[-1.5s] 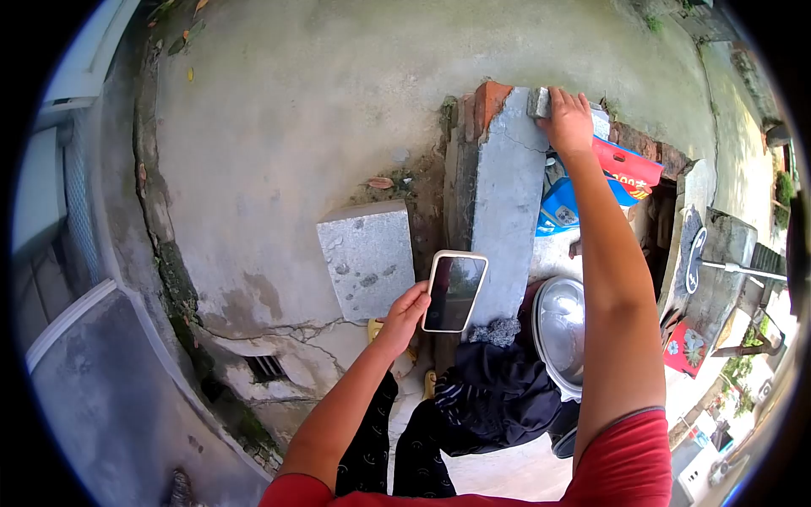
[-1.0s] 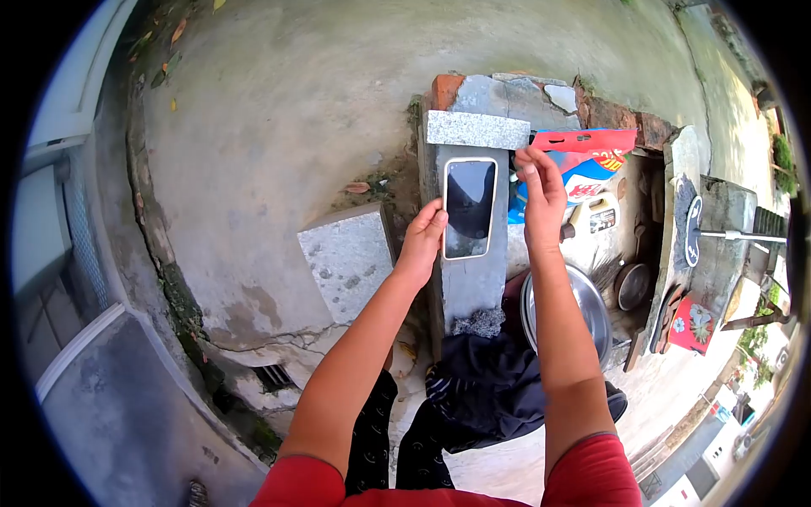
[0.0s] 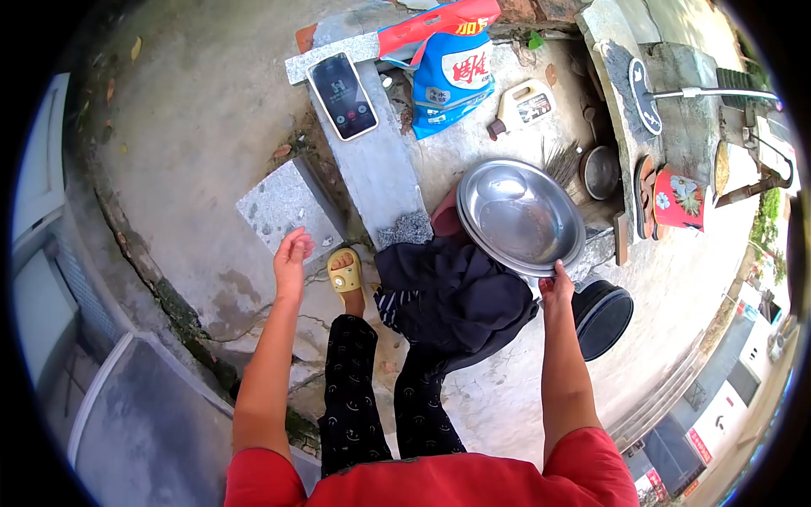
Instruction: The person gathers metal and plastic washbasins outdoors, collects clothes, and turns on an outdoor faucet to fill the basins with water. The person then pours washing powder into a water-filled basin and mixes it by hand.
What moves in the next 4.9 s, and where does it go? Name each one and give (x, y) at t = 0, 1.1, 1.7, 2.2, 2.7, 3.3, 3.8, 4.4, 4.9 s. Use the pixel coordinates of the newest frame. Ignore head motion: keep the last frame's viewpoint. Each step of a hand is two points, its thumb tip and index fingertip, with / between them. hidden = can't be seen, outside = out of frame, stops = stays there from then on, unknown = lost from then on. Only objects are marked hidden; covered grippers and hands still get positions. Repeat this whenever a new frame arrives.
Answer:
smaller shiny steel basin: (521, 215) (454, 475) (263, 477) (245, 468) (216, 494) (198, 477) (219, 483) (311, 484) (343, 436)
larger steel basin: hidden hidden hidden hidden hidden (152, 488) (178, 480) (231, 466) (244, 434)
left hand: (302, 239)/(304, 227) (400, 414)/(357, 390) (302, 461)/(287, 452) (282, 472)/(272, 465) (267, 473)/(261, 466) (246, 479)/(246, 470) (277, 475)/(275, 470) (351, 450)/(352, 450) (378, 400)/(383, 397)
right hand: (558, 257)/(556, 264) (584, 415)/(586, 394) (300, 492)/(300, 485) (262, 490)/(274, 488) (223, 476)/(221, 467) (176, 449)/(176, 443) (161, 428)/(162, 424) (208, 427)/(209, 425) (221, 407)/(222, 406)

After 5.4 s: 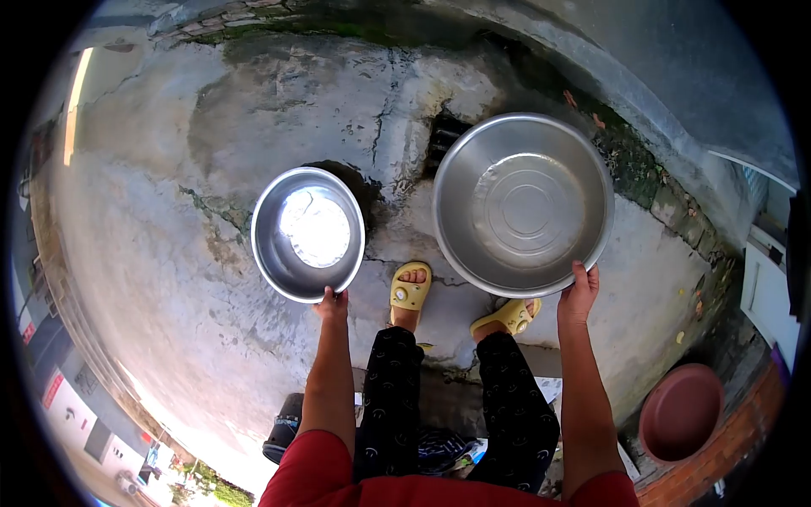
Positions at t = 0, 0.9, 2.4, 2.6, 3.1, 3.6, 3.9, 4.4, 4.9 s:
smaller shiny steel basin: (308, 234) (369, 234) (369, 234) (369, 234) hidden hidden hidden hidden hidden
larger steel basin: (523, 204) (509, 186) (564, 190) (564, 190) hidden hidden hidden hidden hidden
left hand: (328, 283)/(319, 283) (346, 314)/(339, 308) (750, 405)/(746, 403) unknown
right hand: (578, 259)/(581, 255) (519, 228)/(520, 222) (692, 445)/(683, 444) (751, 406)/(745, 406) unknown

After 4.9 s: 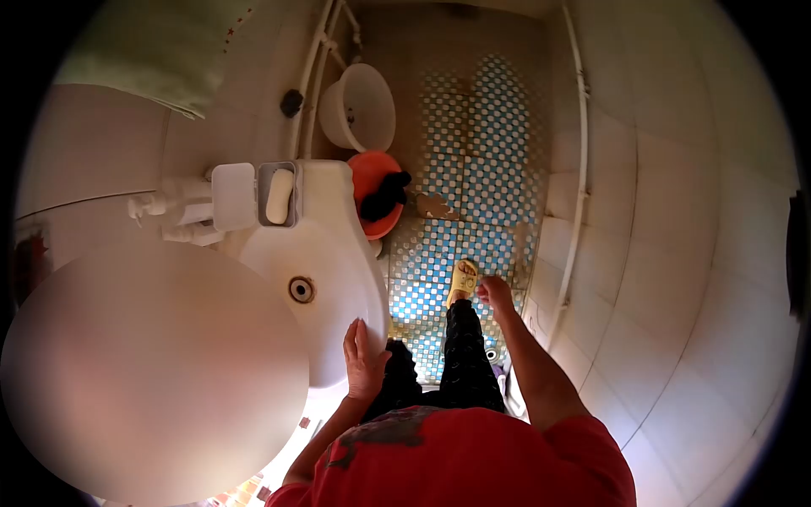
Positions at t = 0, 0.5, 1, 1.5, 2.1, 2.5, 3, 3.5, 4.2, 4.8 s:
white plastic basin: (359, 109) (359, 109) (353, 104) (399, 92) (489, 120) (479, 131) (451, 256) (375, 427) (282, 444) (235, 391)
left hand: (386, 350)/(362, 321) (387, 346)/(361, 319) (395, 365)/(380, 363) (424, 218)/(422, 215) (397, 201)/(384, 191) (427, 226)/(418, 223) (450, 336)/(449, 327) (385, 478)/(378, 475) (368, 504)/(368, 501) (342, 474)/(343, 471)
right hand: (483, 274)/(481, 279) (392, 140)/(391, 146) (335, 129)/(332, 120) (414, 79)/(413, 70) (507, 125)/(511, 117) (509, 133)/(505, 122) (451, 247)/(429, 255) (371, 431)/(357, 437) (268, 450)/(265, 445) (224, 404)/(221, 398)

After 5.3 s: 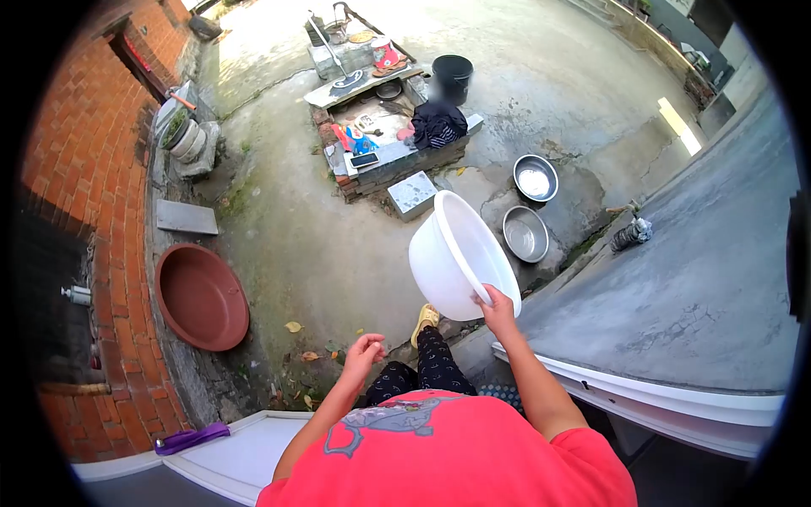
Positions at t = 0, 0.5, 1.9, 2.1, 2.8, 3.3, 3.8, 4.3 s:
white plastic basin: (463, 257) (475, 267) (458, 343) (460, 336) (483, 230) (507, 217) (500, 259) (474, 281)
small round metal pot: hidden hidden (418, 489) (414, 487) (393, 374) (364, 324) (380, 296) (380, 276)
left hand: (386, 340)/(390, 334) (444, 262)/(440, 273) (426, 323)/(427, 321) (430, 316)/(429, 315) (460, 210)/(463, 209) (488, 202)/(490, 202) (503, 238)/(501, 239) (478, 255)/(480, 256)
right hand: (476, 302)/(476, 290) (459, 289)/(458, 278) (415, 477)/(415, 481) (417, 475)/(417, 479) (386, 373)/(386, 374) (368, 324)/(367, 323) (384, 292)/(382, 292) (386, 271)/(382, 272)

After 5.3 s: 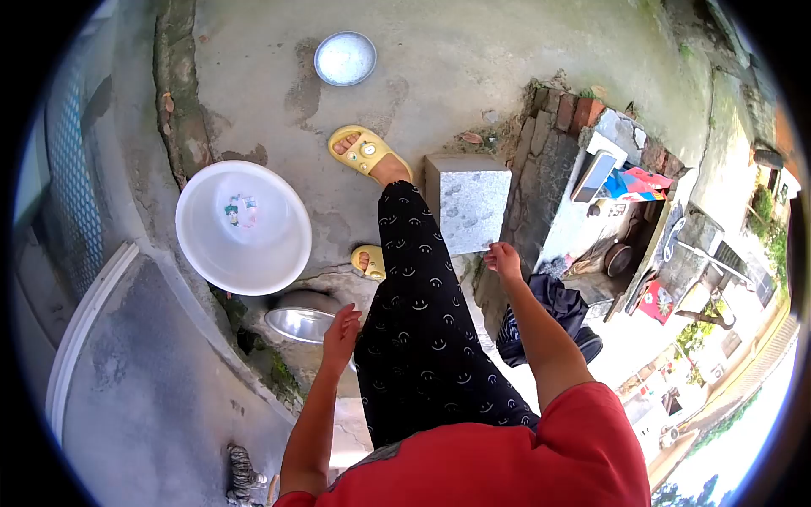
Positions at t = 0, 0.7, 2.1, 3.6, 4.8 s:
dark navy garment: (555, 307) (537, 312) (502, 344) (441, 222) (282, 209)
left hand: (355, 320)/(352, 304) (299, 378)/(297, 368) (533, 388)/(538, 375) (441, 239)/(443, 231) (231, 260)/(232, 224)
right hand: (494, 241)/(489, 243) (544, 337)/(562, 334) (562, 333)/(580, 314) (454, 192)/(463, 171) (544, 212)/(559, 205)

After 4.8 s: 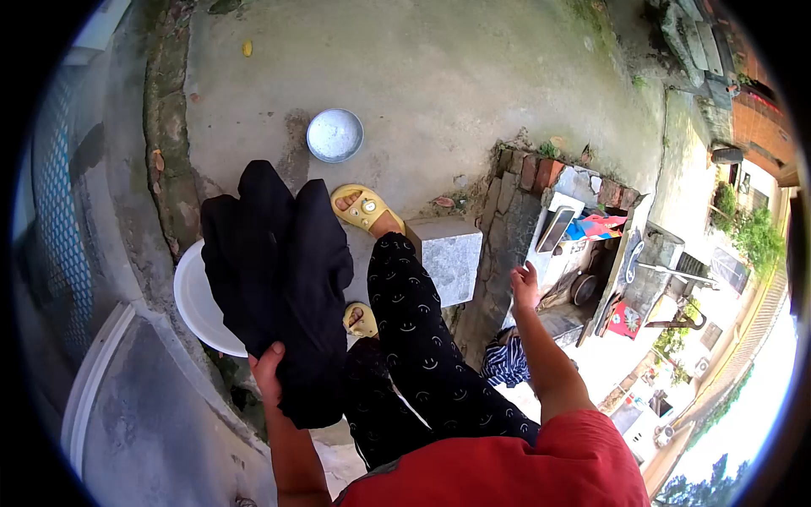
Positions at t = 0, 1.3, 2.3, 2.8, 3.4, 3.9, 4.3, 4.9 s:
smartphone in a cream case: (555, 229) (241, 184) (120, 328) stops
white plastic basin: (203, 302) (203, 302) (203, 302) (203, 302) (203, 302) (203, 302) (203, 302) (228, 264)
dark navy garment: (281, 279) (267, 282) (301, 309) (296, 311) (292, 331) (265, 324) (330, 188) hidden
left hand: (276, 344)/(266, 309) (294, 300)/(283, 283) (335, 325)/(329, 318) (326, 327)/(315, 317) (304, 334)/(286, 330) (291, 368)/(259, 369) (291, 354)/(297, 338) (300, 345)/(287, 353)
right hand: (513, 268)/(525, 259) (241, 205)/(227, 157) (133, 347)/(104, 323) (131, 340)/(103, 321) (249, 323)/(231, 331) (223, 257)/(208, 255) (532, 111)/(436, 109) unknown

